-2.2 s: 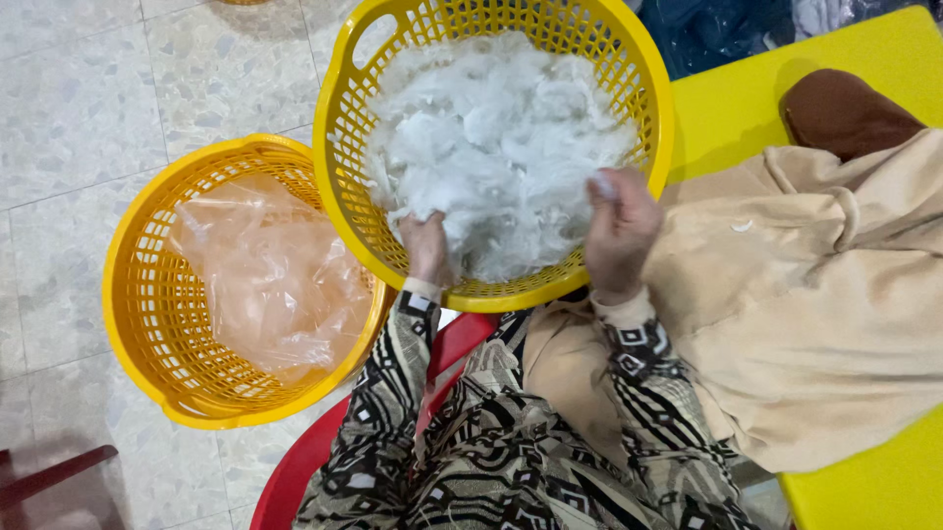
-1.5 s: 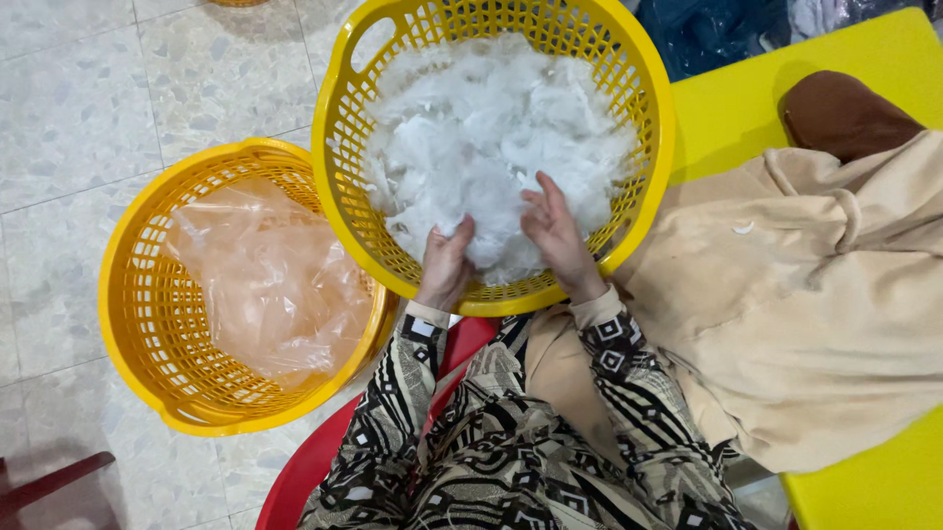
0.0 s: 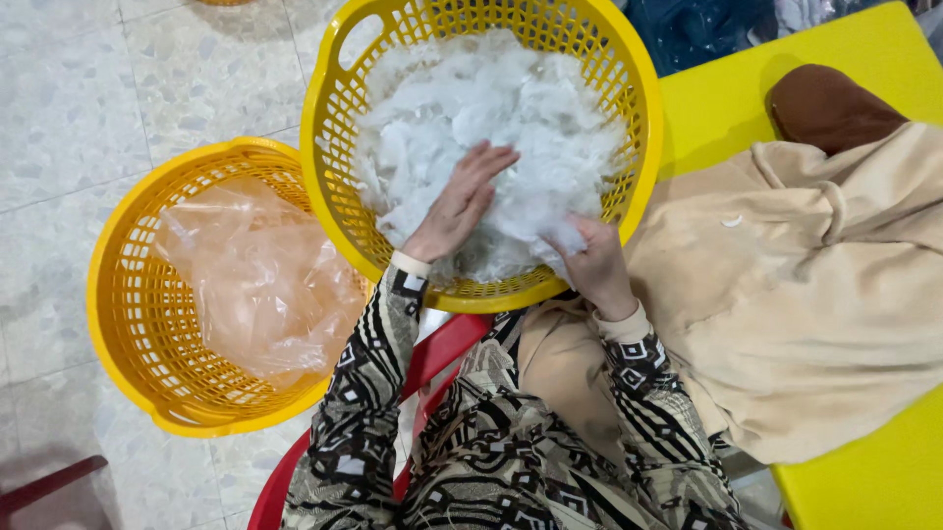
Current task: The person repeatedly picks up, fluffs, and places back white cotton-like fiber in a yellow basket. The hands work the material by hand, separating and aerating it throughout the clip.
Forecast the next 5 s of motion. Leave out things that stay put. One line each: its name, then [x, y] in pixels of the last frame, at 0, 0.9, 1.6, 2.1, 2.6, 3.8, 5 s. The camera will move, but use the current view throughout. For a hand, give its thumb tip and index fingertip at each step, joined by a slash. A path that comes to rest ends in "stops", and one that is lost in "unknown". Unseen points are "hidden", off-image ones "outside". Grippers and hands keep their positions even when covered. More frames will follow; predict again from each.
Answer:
left hand: [490, 190]/[506, 164] [460, 174]/[446, 162] [513, 231]/[507, 219] [448, 232]/[446, 225] [457, 212]/[452, 203] [488, 217]/[477, 196] [487, 207]/[493, 206]
right hand: [543, 237]/[544, 223] [561, 204]/[598, 174] [527, 209]/[526, 205] [730, 137]/[713, 148] [533, 219]/[528, 199] [504, 231]/[508, 214] [538, 239]/[545, 231]

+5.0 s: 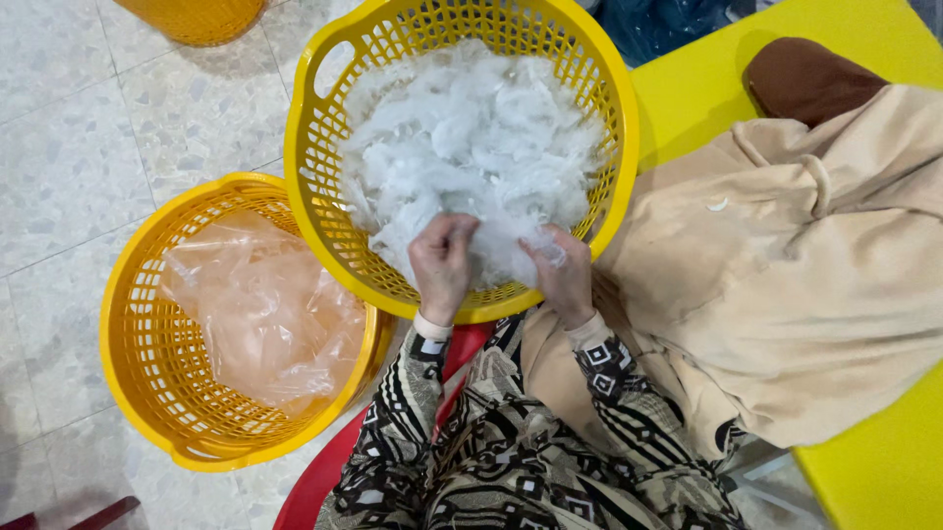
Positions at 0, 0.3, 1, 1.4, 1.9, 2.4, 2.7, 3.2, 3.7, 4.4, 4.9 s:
left hand: [468, 217]/[474, 216] [375, 192]/[369, 188] [473, 223]/[482, 219] [340, 164]/[330, 155] [475, 219]/[471, 223] [445, 209]/[404, 161] [507, 230]/[500, 221] [414, 250]/[421, 263] [463, 232]/[460, 240] [425, 207]/[388, 170] [401, 259]/[387, 233]
right hand: [525, 243]/[532, 234] [549, 231]/[556, 216] [531, 239]/[530, 229] [560, 238]/[559, 231] [500, 231]/[496, 219] [537, 211]/[554, 157] [525, 217]/[525, 209] [579, 173]/[580, 144] [485, 241]/[483, 235] [585, 202]/[570, 154] [497, 243]/[497, 219]

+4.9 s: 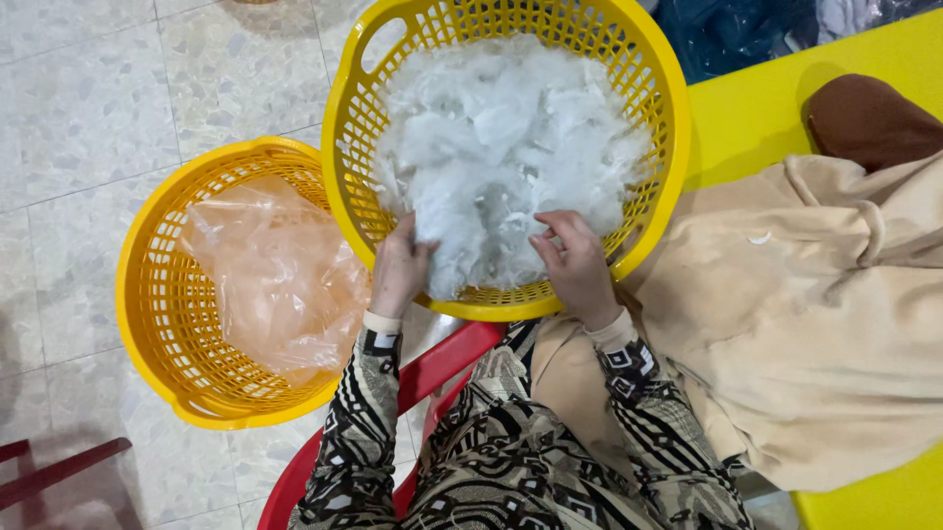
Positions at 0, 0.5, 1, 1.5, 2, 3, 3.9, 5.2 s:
white cotton-like fiber: [507, 159] [508, 158] [508, 153] [515, 153] [508, 159] [486, 161] [483, 159] [478, 164]
left hand: [431, 243]/[422, 214] [443, 198]/[445, 192] [405, 155]/[408, 155] [399, 157]/[397, 154] [517, 201]/[512, 171] [509, 220]/[518, 218] [496, 202]/[497, 198] [510, 226]/[514, 205]
right hand: [533, 240]/[536, 215] [507, 247]/[500, 247] [570, 236]/[566, 237] [726, 198]/[709, 195] [574, 203]/[568, 189] [561, 222]/[560, 217] [542, 231]/[553, 213] [534, 246]/[532, 207]

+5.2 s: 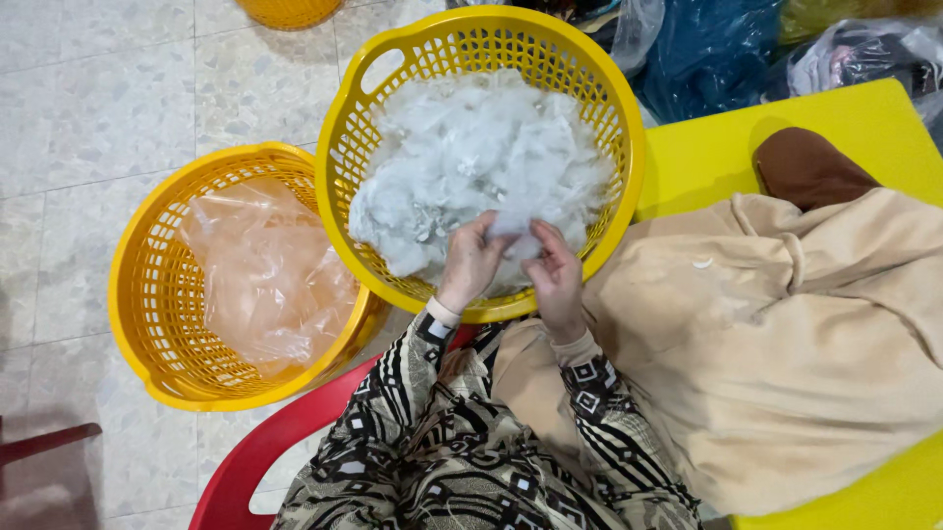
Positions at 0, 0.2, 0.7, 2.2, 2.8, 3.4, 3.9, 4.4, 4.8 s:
left hand: [507, 237]/[512, 219] [475, 234]/[488, 219] [486, 234]/[487, 235] [456, 234]/[434, 238] [439, 236]/[444, 232] [516, 228]/[516, 202] [434, 136]/[427, 137] [545, 238]/[543, 232] [409, 158]/[403, 161]
right hand: [528, 257]/[530, 220] [581, 260]/[572, 208] [535, 230]/[542, 207] [466, 265]/[482, 221] [515, 266]/[518, 272] [578, 231]/[579, 210] [585, 236]/[592, 248] [560, 244]/[562, 246] [626, 227]/[633, 230]

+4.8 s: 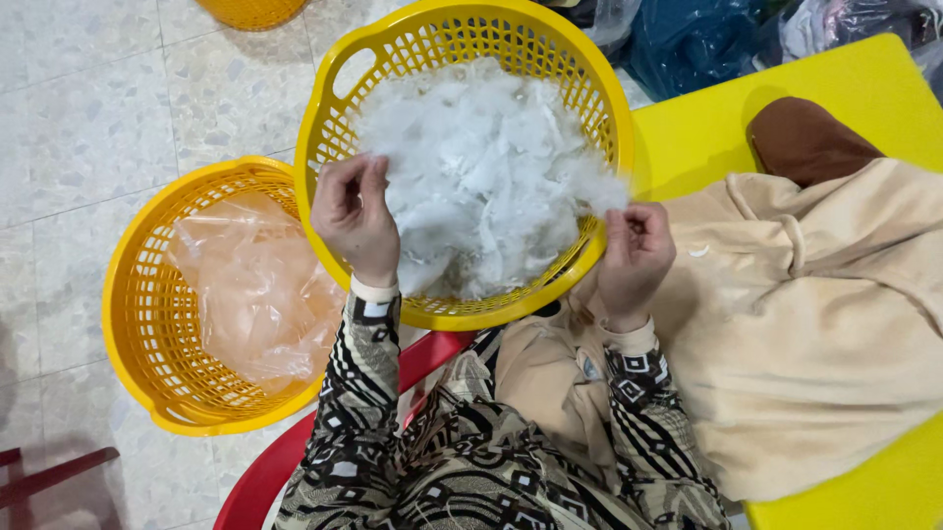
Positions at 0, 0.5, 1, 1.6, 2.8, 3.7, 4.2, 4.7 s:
left hand: [378, 163]/[373, 166] [402, 245]/[399, 224] [437, 240]/[442, 220] [459, 242]/[457, 239] [511, 227]/[517, 224] [406, 239]/[389, 233] [441, 249]/[454, 233] [459, 219]/[470, 209]
right hand: [612, 213]/[619, 215] [530, 233]/[534, 211] [497, 234]/[501, 211] [480, 253]/[481, 240] [531, 248]/[537, 210] [512, 227]/[526, 185] [488, 251]/[469, 235] [519, 266]/[518, 270]

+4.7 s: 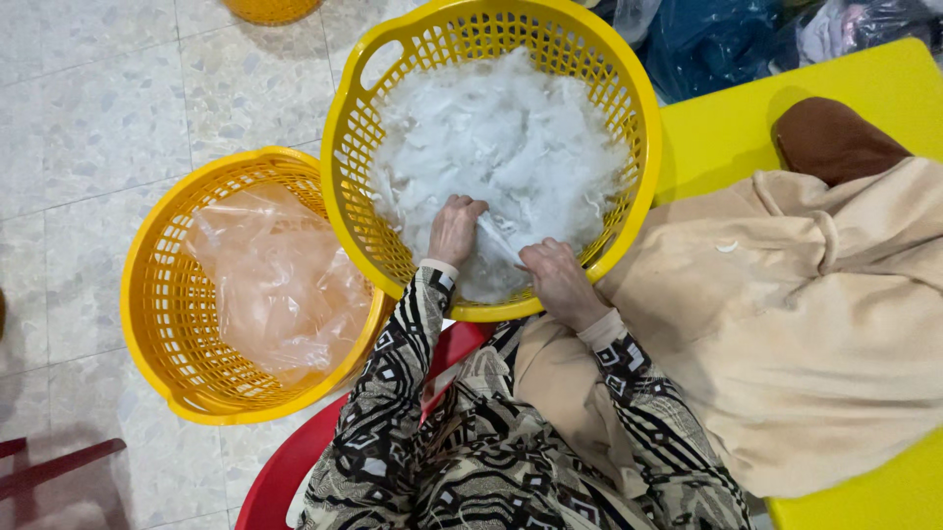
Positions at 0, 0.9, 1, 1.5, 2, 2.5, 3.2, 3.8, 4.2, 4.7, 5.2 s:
left hand: [471, 217]/[481, 207] [548, 222]/[548, 205] [567, 233]/[561, 213] [465, 208]/[467, 202] [508, 230]/[491, 193] [511, 236]/[507, 235] [497, 200]/[498, 186] [446, 207]/[422, 169] [445, 241]/[440, 234] [481, 243]/[488, 235] [469, 217]/[474, 222]
right hand: [532, 264]/[530, 268] [588, 220]/[595, 194] [582, 220]/[594, 206] [623, 205]/[629, 209] [596, 229]/[600, 221] [754, 208]/[756, 213] [562, 254]/[574, 200] [552, 265]/[566, 203] [502, 269]/[508, 206] [520, 247]/[519, 246] [530, 261]/[539, 272]

